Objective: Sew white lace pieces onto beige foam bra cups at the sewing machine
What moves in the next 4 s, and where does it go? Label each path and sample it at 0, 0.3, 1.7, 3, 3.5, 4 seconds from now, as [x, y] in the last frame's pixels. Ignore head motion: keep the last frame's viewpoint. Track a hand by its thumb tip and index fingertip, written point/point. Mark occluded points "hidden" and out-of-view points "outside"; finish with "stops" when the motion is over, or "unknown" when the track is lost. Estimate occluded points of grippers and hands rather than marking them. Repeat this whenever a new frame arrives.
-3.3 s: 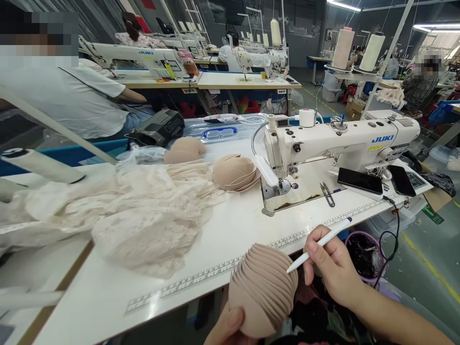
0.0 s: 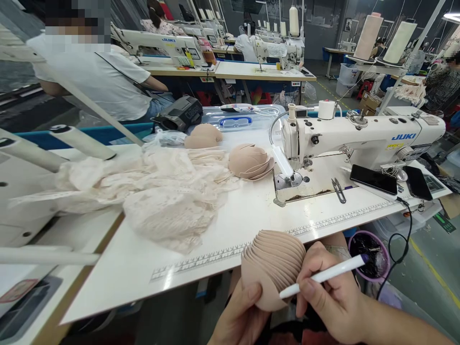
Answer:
white marking pen: [323, 276] [328, 282] [319, 265] hidden hidden hidden
fanned stack of beige foam cups: [273, 269] [273, 270] [271, 270] [254, 131] [250, 129] [250, 129]
left hand: [255, 282]/[266, 248] [256, 284]/[265, 244] [255, 287]/[264, 243] [255, 114]/[250, 112] [259, 176]/[256, 144] [258, 170]/[260, 159]
right hand: [303, 286]/[300, 297] [304, 294]/[301, 303] [306, 268]/[301, 280] unknown

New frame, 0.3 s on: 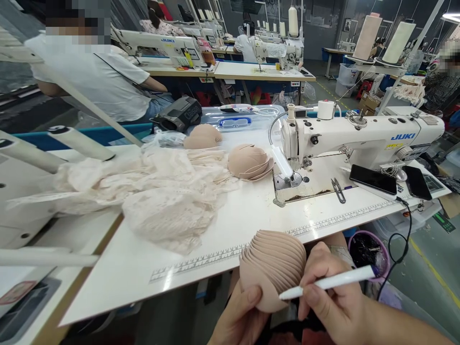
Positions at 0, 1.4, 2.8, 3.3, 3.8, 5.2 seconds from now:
white marking pen: [327, 283] [319, 265] hidden hidden hidden [315, 194]
fanned stack of beige foam cups: [272, 270] [271, 271] [254, 131] [249, 130] stops
thick stack of beige foam cups: [249, 162] [249, 162] [249, 162] [249, 162] [248, 169] [253, 217]
left hand: [256, 284]/[265, 245] [255, 287]/[264, 243] [254, 115]/[249, 113] [258, 176]/[256, 145] [257, 170]/[260, 159] [238, 256]/[255, 254]
right hand: [304, 295]/[301, 303] [305, 268]/[301, 280] unknown

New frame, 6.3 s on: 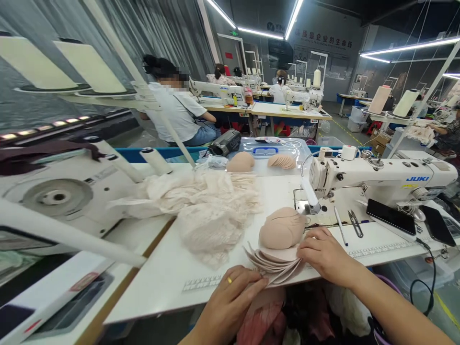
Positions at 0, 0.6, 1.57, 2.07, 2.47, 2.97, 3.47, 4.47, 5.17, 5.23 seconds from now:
thick stack of beige foam cups: [279, 244] [279, 249] [278, 254] [303, 257] [328, 240] [334, 243] [334, 243] [287, 234] [282, 240] [281, 241]
loose stack of beige foam cups: hidden hidden hidden [220, 248] [229, 249] [231, 253] [231, 253] [231, 253] [240, 248] [241, 248]
left hand: [248, 286]/[267, 282] [240, 298]/[258, 292] [234, 266]/[252, 267] [194, 250]/[199, 255] [211, 257]/[205, 236] [261, 220]/[267, 206] [269, 213]/[276, 213] [254, 250]/[272, 215] [248, 250]/[266, 240] [249, 252]/[264, 246]
right hand: [300, 255]/[297, 259] [303, 254]/[298, 256] [300, 262]/[291, 262] [328, 257]/[320, 258] [342, 242]/[339, 236] [298, 243]/[291, 229] [299, 241]/[292, 231] [298, 242]/[297, 212] [300, 249]/[298, 247] [300, 249]/[298, 248]

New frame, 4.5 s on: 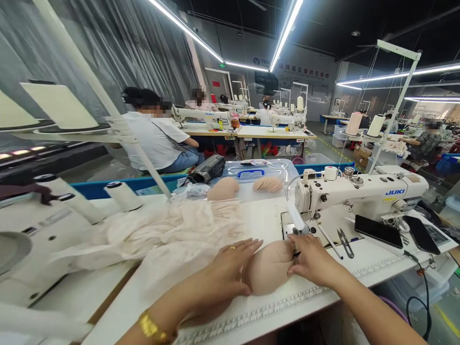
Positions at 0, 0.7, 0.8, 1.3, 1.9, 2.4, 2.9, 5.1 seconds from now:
thick stack of beige foam cups: [277, 265] [271, 274] [270, 276] [290, 281] [316, 264] [322, 265] [317, 266] [283, 329]
loose stack of beige foam cups: [208, 307] [221, 296] [222, 295] [230, 287] [202, 302] [220, 291] [206, 298] [206, 298]
left hand: [239, 292]/[259, 245] [232, 293]/[253, 277] [233, 295]/[251, 284] [220, 306]/[221, 305] [269, 285]/[286, 262] [253, 285]/[249, 283] [239, 282]/[247, 259] [269, 330]/[267, 300]
right hand: [289, 274]/[286, 238] [291, 282]/[289, 280] [291, 283]/[289, 282] [310, 276]/[306, 278] [329, 267]/[335, 271] [337, 267]/[337, 262] [302, 259]/[292, 248] [321, 315]/[314, 284]

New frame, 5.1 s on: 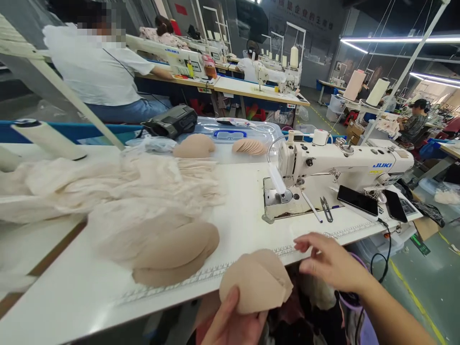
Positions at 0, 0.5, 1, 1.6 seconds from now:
white marking pen: [311, 206] [309, 204] [303, 267] [313, 257]
thick stack of beige foam cups: [256, 281] [265, 296] [277, 314] [282, 323]
right hand: [293, 270]/[289, 245] [314, 217]/[308, 209] [305, 274]/[301, 262] [316, 261]/[310, 257]

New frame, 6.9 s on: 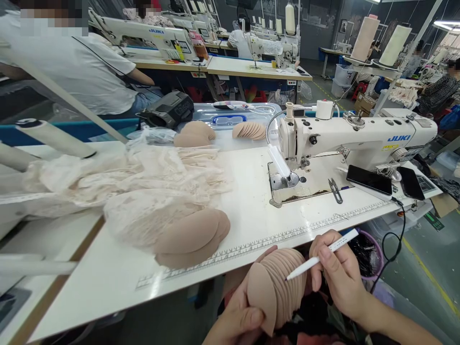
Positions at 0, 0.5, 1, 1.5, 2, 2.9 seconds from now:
white marking pen: [322, 255] [322, 261] [321, 253] [318, 258] [318, 260] [305, 252]
thick stack of beige foam cups: [277, 287] [278, 286] [278, 286] [277, 286] [277, 285] [279, 265]
left hand: [258, 314]/[279, 246] [260, 310]/[282, 248] [259, 312]/[272, 251] [263, 308]/[272, 251] [262, 307]/[278, 246] [277, 279]/[251, 231]
right hand: [321, 248]/[315, 262] [318, 255]/[311, 268] [318, 248]/[311, 263] [318, 252]/[312, 267] [317, 252]/[310, 267] [283, 286]/[286, 248]

